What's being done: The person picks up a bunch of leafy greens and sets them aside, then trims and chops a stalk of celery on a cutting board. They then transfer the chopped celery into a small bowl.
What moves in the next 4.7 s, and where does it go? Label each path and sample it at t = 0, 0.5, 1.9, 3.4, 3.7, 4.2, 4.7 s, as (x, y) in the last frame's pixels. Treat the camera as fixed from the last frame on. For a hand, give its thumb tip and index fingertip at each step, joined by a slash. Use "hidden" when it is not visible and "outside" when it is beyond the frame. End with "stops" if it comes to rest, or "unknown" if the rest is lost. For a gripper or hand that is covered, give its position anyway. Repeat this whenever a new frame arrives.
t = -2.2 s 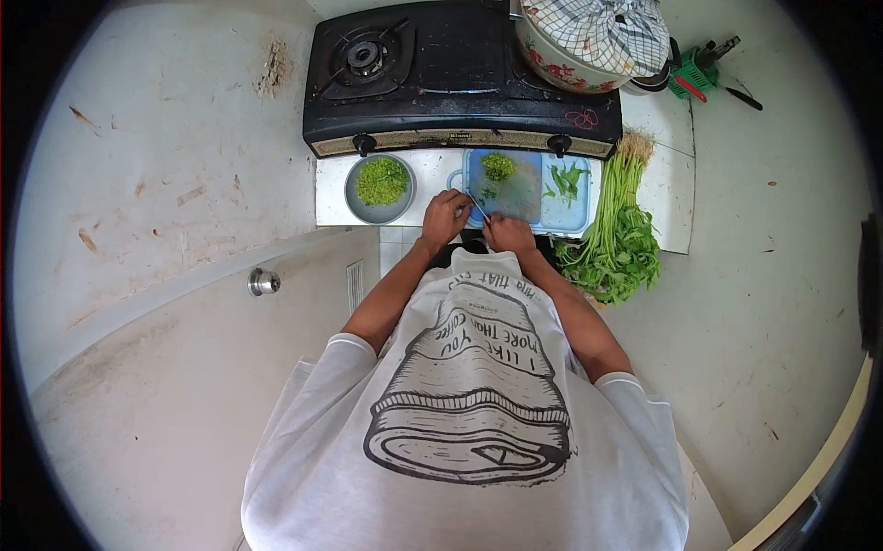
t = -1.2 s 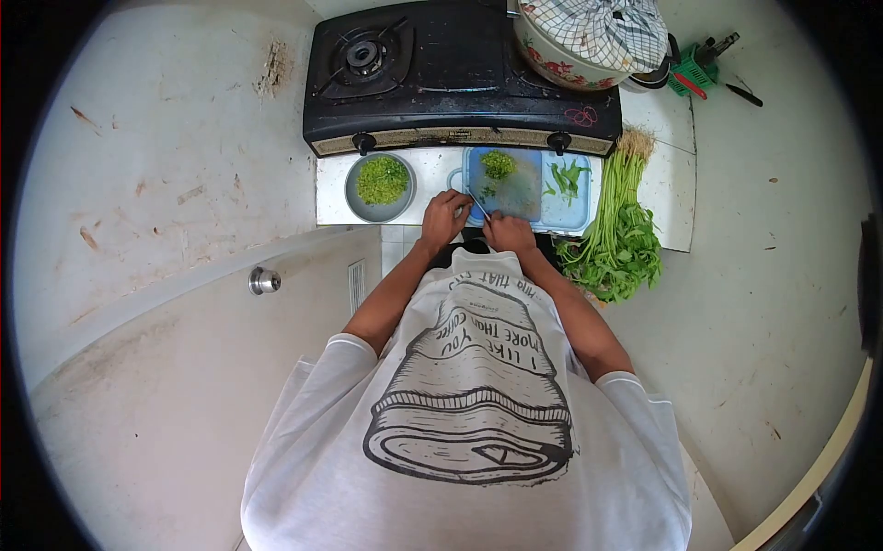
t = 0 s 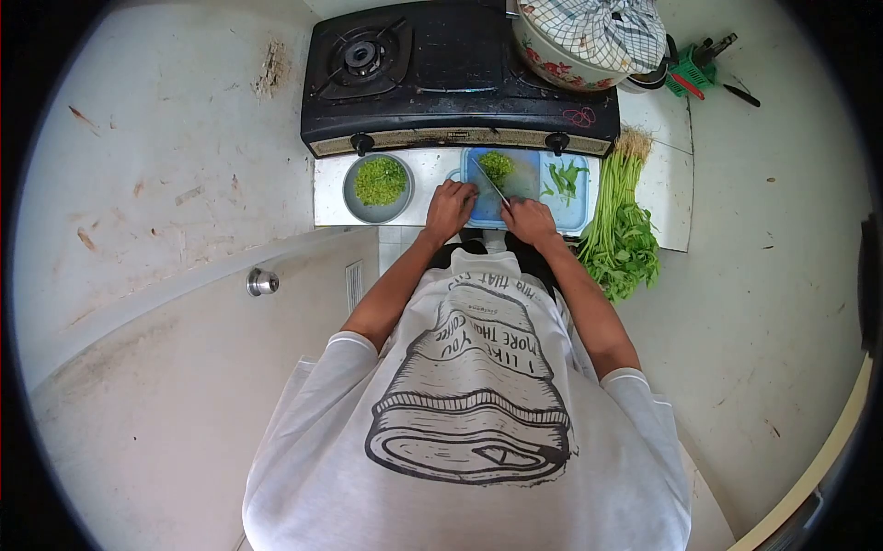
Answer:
red-handled knife: (498, 191) (491, 205) (489, 207) (494, 212) (492, 207) stops
right hand: (503, 208)/(516, 211) (496, 221)/(508, 223) stops

